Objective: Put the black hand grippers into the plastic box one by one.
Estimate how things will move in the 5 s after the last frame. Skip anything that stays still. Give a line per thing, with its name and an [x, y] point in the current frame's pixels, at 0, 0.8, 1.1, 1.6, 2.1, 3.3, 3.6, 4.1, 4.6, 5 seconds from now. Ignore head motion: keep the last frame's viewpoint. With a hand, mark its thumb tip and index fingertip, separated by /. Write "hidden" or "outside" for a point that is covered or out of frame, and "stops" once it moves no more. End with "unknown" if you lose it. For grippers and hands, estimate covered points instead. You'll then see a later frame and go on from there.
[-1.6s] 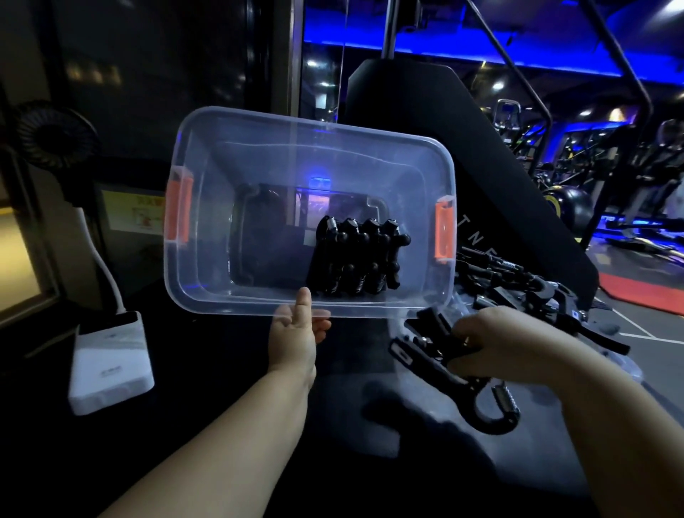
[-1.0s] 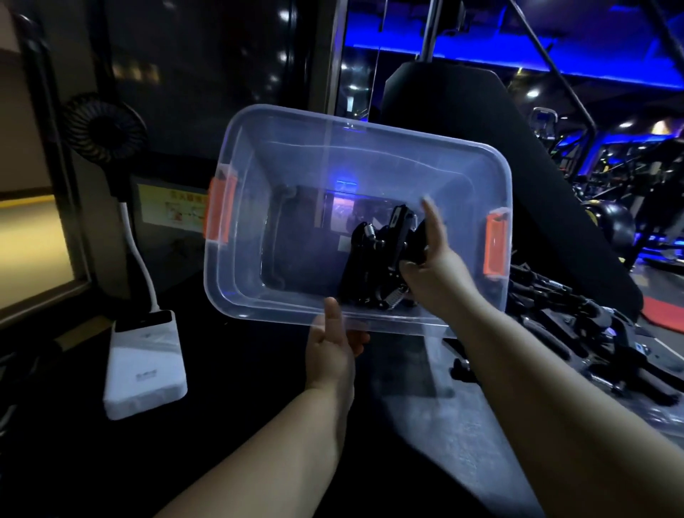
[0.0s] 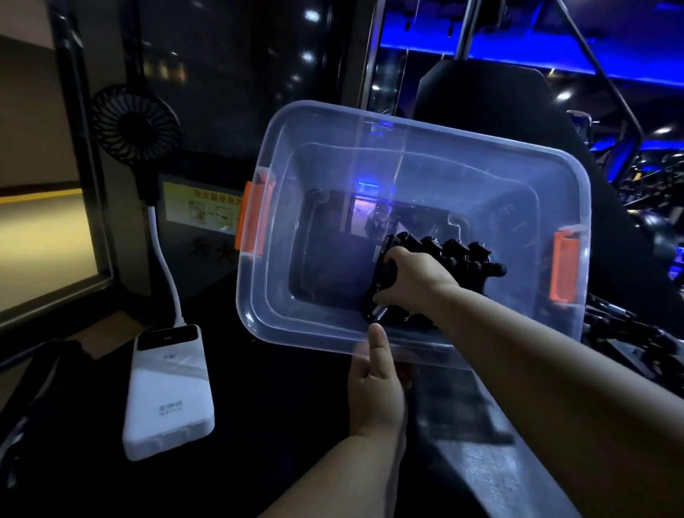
black hand gripper: [553, 420] [553, 420] [553, 420] [553, 420] [553, 420] [557, 416] [557, 430] [572, 436] [554, 440] [547, 438]
left hand: [378, 326]/[397, 330] [378, 319]/[394, 326] [385, 327]/[394, 339] [378, 320]/[393, 329] [375, 324]/[398, 345] [377, 324]/[390, 349] stops
right hand: [377, 297]/[389, 267] [369, 316]/[364, 275] [367, 315]/[366, 276] [366, 303]/[364, 257] [456, 320]/[468, 293] [514, 435]/[548, 437] [541, 464]/[538, 408] [558, 438]/[593, 425] [548, 456]/[567, 429] [539, 446]/[567, 426]

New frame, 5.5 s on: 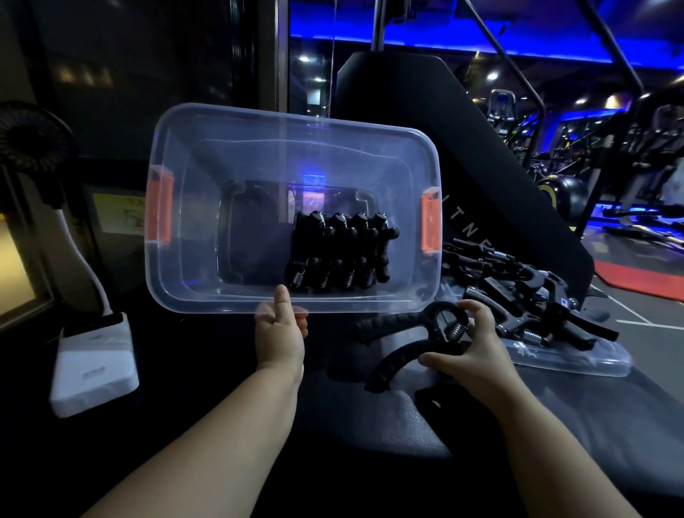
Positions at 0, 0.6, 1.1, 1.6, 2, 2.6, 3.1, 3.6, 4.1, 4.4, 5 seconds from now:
black hand gripper: [424, 340] [431, 327] [392, 256] [289, 242] [283, 250] [285, 252] stops
left hand: [275, 285]/[292, 304] [281, 285]/[254, 302] [219, 290]/[225, 301] [224, 293]/[228, 301] [225, 294]/[229, 302] [228, 294]/[230, 302] [229, 294]/[229, 300] [230, 291]/[233, 299] [230, 291]/[234, 302] [228, 291]/[233, 300] [227, 290]/[233, 296]
right hand: [421, 361]/[450, 303] [433, 344]/[456, 277] [393, 273]/[423, 206] [295, 242]/[288, 188] [285, 245]/[279, 206] [272, 263]/[277, 216] [282, 245]/[295, 207] [394, 263]/[405, 256] [468, 329]/[467, 321] [470, 330]/[469, 324] [470, 336]/[473, 331]

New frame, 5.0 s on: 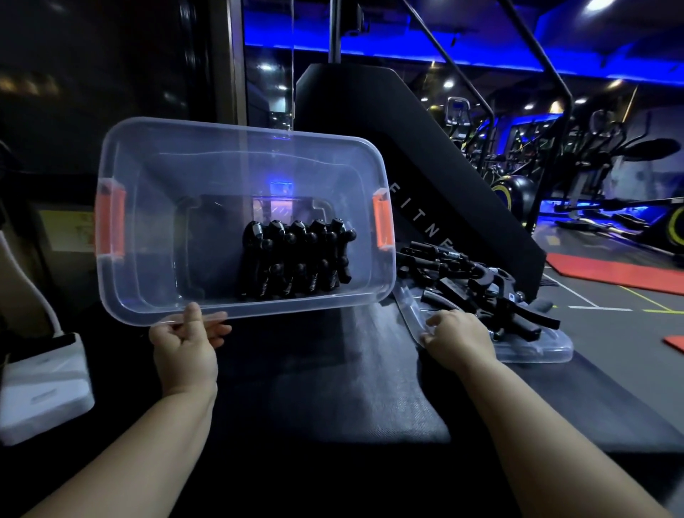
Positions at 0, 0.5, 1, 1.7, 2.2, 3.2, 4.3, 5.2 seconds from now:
clear plastic lid: [482, 323] [488, 335] [489, 348] [483, 349] stops
black hand gripper: hidden hidden [522, 330] [522, 330] [490, 304] [480, 306] [376, 319] [356, 329]
right hand: [424, 330]/[428, 324] [421, 345]/[427, 331] [414, 357]/[421, 342] [439, 295]/[449, 288] [456, 295]/[491, 289] [441, 314]/[489, 293] [364, 287]/[384, 269] [357, 317]/[370, 272]

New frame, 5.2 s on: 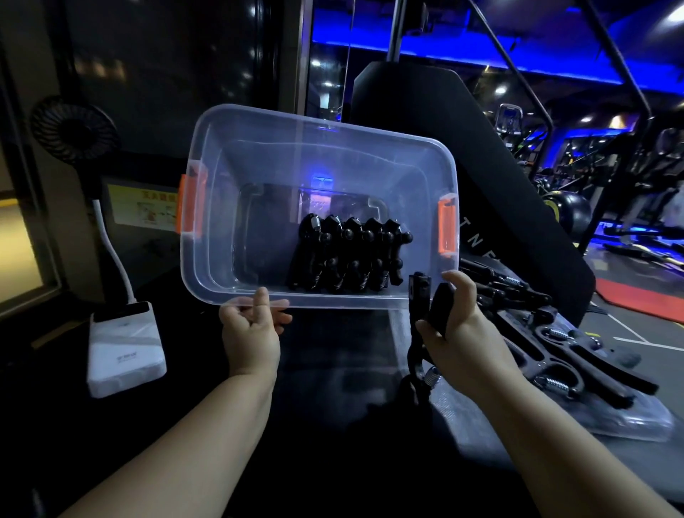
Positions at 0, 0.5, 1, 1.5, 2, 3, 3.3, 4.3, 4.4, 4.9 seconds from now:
black hand gripper: [426, 333] [424, 334] [396, 297] [328, 241] [291, 249] stops
black hand gripper: [540, 361] [540, 361] [540, 361] [540, 361] [540, 361] [540, 361] [540, 361] [540, 361] [540, 361] [513, 344]
right hand: [420, 321]/[441, 277] [429, 359]/[440, 265] [394, 326]/[421, 235] [326, 262]/[355, 195] [289, 253]/[305, 211] [277, 282]/[279, 252] [274, 276]/[274, 244] [440, 299]/[448, 281] [463, 300]/[474, 285] [485, 339]/[515, 324]

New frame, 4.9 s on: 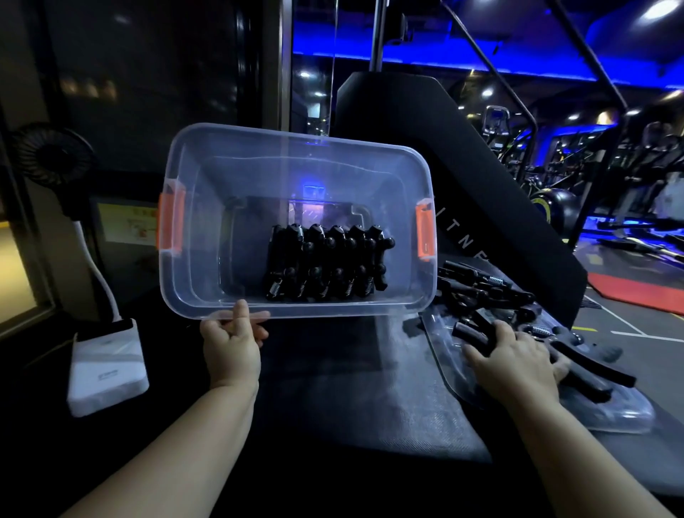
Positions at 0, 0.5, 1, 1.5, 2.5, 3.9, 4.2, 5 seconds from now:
black hand gripper: [492, 344] [468, 336] [440, 352] [439, 355] [394, 310] [263, 260] stops
right hand: [467, 339]/[496, 324] [454, 342]/[469, 308] [428, 375]/[415, 327] [420, 356]/[469, 317] [391, 330]/[412, 253] [258, 255]/[267, 227] [260, 256]/[269, 225] [266, 251]/[286, 221]

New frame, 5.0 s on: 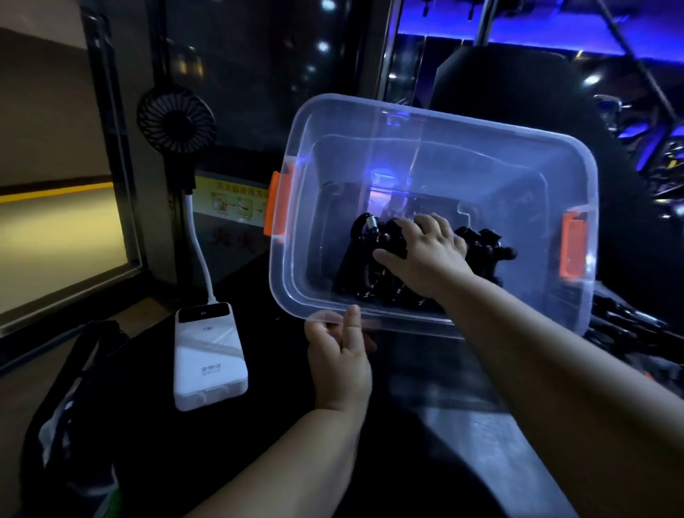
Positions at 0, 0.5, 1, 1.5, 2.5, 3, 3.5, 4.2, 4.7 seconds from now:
black hand gripper: outside outside outside outside [671, 430] [620, 431] [592, 429] [568, 459] [572, 459]
right hand: [376, 249]/[399, 216] [497, 333]/[516, 301] [629, 384]/[642, 374] [683, 409]/outside [598, 382]/[646, 380] [548, 411]/[593, 356] [527, 424]/[576, 360] [520, 406]/[559, 402] [533, 416]/[518, 382]

